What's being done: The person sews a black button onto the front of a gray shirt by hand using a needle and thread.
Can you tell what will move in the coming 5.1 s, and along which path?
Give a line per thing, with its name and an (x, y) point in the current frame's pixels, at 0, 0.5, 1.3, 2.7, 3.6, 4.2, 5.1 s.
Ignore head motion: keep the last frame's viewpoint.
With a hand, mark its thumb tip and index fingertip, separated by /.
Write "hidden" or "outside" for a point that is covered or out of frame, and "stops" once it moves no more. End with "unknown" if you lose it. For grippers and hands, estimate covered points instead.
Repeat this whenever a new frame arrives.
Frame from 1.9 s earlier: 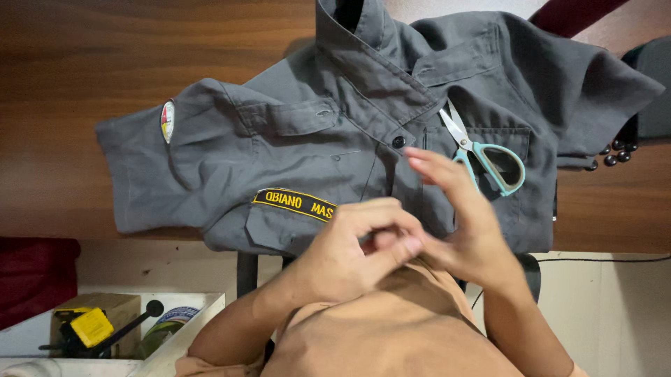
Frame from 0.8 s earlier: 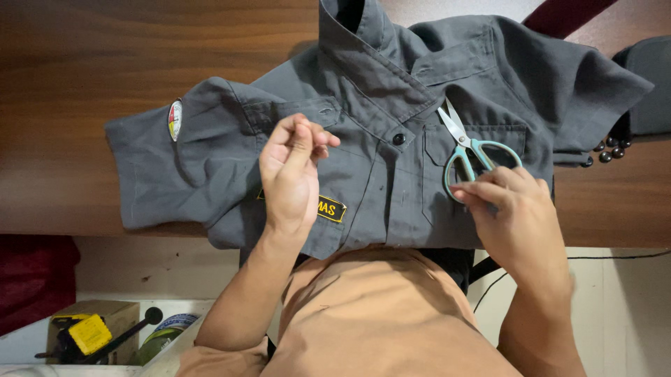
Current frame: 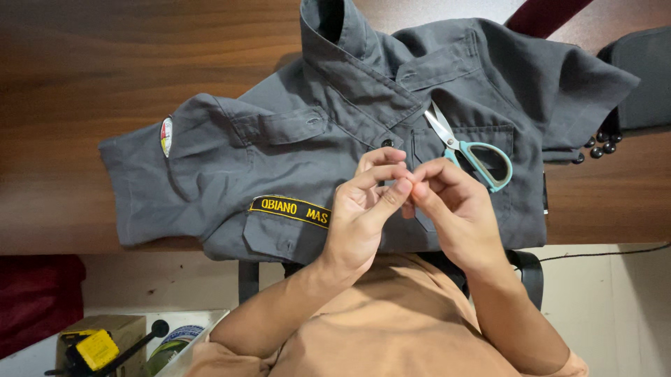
sewing needle with thin dark thread: (411, 178) (429, 181) (444, 193) (437, 176) (433, 177) (434, 179) (431, 185)
left hand: (404, 188)/(409, 179) (412, 190)/(412, 166) (431, 203)/(428, 194) (431, 182)/(429, 175) (425, 179)/(424, 177) (430, 184)/(431, 175) (423, 187)/(419, 185)
right hand: (417, 187)/(409, 183) (439, 182)/(434, 183) (449, 196)/(460, 183) (445, 183)/(443, 179) (443, 182)/(440, 181) (439, 182)/(432, 183) (439, 188)/(435, 178)

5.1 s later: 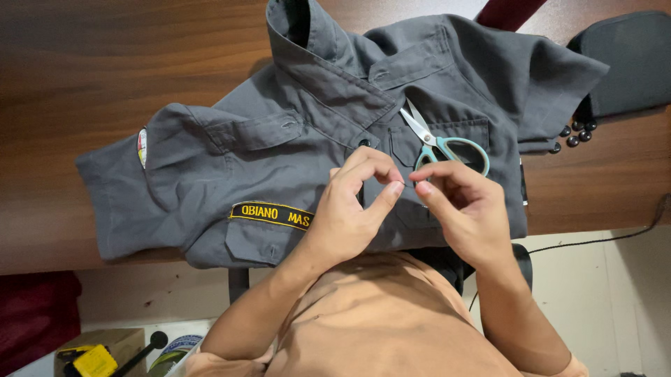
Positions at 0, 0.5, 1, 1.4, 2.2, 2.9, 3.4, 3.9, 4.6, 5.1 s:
left hand: (399, 186)/(396, 184) (404, 191)/(396, 183) (409, 198)/(401, 186) (405, 193)/(401, 186) (391, 183)/(389, 181) (403, 196)/(403, 183) (402, 189)/(394, 185) (398, 184)/(390, 183) (392, 185)/(387, 180) (391, 186)/(384, 181)
right hand: (419, 186)/(415, 176) (414, 185)/(415, 185) (418, 187)/(416, 187) (414, 189)/(413, 189) (415, 189)/(412, 189) (417, 184)/(409, 194) (415, 185)/(408, 193) (409, 186)/(404, 193) stops

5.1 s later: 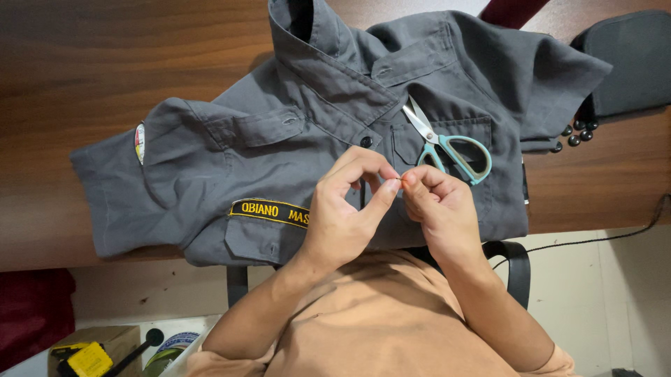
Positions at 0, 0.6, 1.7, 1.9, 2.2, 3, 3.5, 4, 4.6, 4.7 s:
left hand: (395, 184)/(388, 180) (395, 182)/(389, 179) (376, 183)/(383, 168) (395, 195)/(406, 170) (395, 180)/(391, 176) (397, 180)/(397, 176) (387, 172)/(380, 173) (388, 175)/(388, 167) (394, 183)/(395, 170) (394, 180)/(390, 173)
right hand: (411, 178)/(403, 188) (406, 178)/(396, 188) (422, 176)/(418, 173) (417, 183)/(414, 179) (414, 185)/(420, 171) (405, 177)/(412, 177) (399, 177)/(409, 177) (412, 172)/(405, 171) stops

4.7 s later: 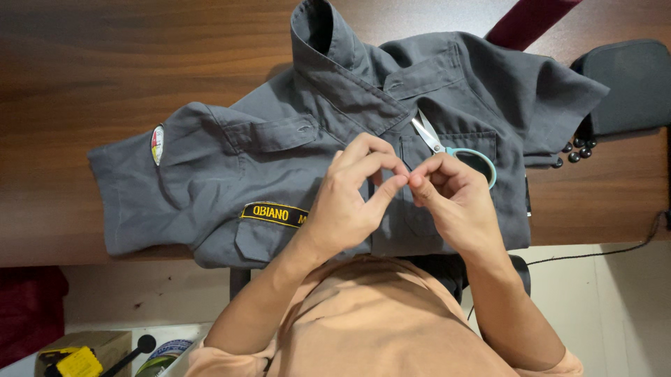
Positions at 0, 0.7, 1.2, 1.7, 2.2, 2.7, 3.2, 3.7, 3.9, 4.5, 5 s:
left hand: (404, 181)/(400, 174) (404, 181)/(394, 170) (409, 186)/(402, 177) (398, 176)/(394, 172) (390, 168)/(387, 164) (409, 191)/(413, 169) (405, 183)/(406, 175) (404, 182)/(403, 176) (401, 182)/(400, 173) (395, 176)/(393, 170) (391, 174)/(389, 167)
right hand: (414, 177)/(411, 177) (415, 176)/(416, 174) (416, 181)/(414, 177) (413, 182)/(412, 179) (412, 183)/(408, 180) (422, 178)/(410, 185) (417, 182)/(407, 185) (416, 184)/(407, 192) (414, 185)/(403, 191) (408, 186)/(398, 193) (404, 184)/(392, 191)

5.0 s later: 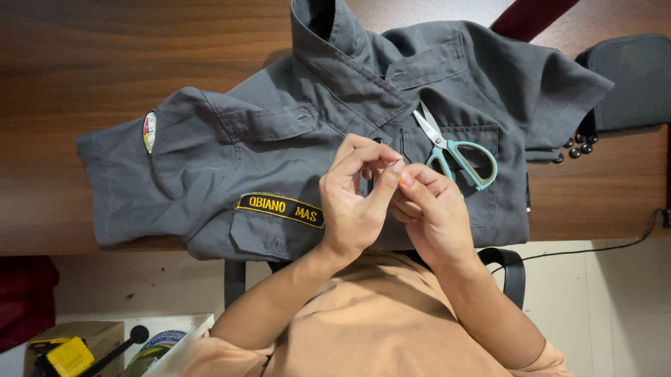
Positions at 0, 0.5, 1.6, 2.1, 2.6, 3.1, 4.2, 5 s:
sewing needle with thin dark thread: (403, 163) (398, 164) (395, 164) (413, 166) (420, 169) (415, 167) (413, 167) (406, 164)
left hand: (398, 166)/(396, 159) (393, 162)/(391, 157) (391, 160)/(389, 155) (377, 147)/(384, 139) (410, 175)/(406, 168) (405, 169)/(410, 166) (408, 170)/(403, 166) (400, 165)/(399, 163)
right hand: (410, 176)/(397, 183) (407, 175)/(396, 182) (401, 177)/(396, 183) (430, 170)/(421, 176) (434, 168)/(429, 171) (416, 175)/(419, 166) (420, 166)/(418, 167) (413, 166)/(411, 167)

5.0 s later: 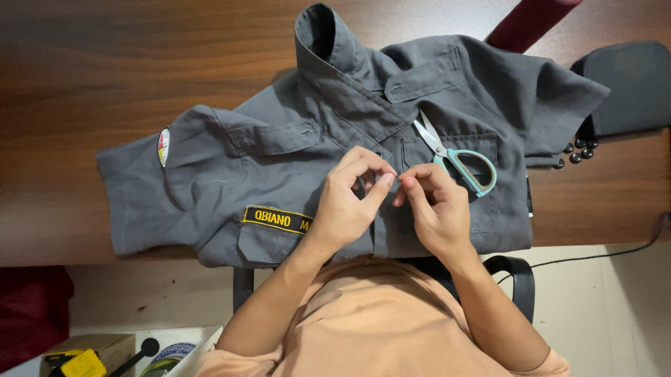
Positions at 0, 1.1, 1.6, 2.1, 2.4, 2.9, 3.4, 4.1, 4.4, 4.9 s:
left hand: (390, 177)/(390, 175) (394, 183)/(390, 177) (391, 179)/(385, 175) (394, 186)/(389, 179) (398, 188)/(394, 175) (395, 183)/(392, 177) (387, 176)/(383, 174) (379, 170)/(377, 168) (371, 163)/(380, 164) (392, 185)/(394, 172)

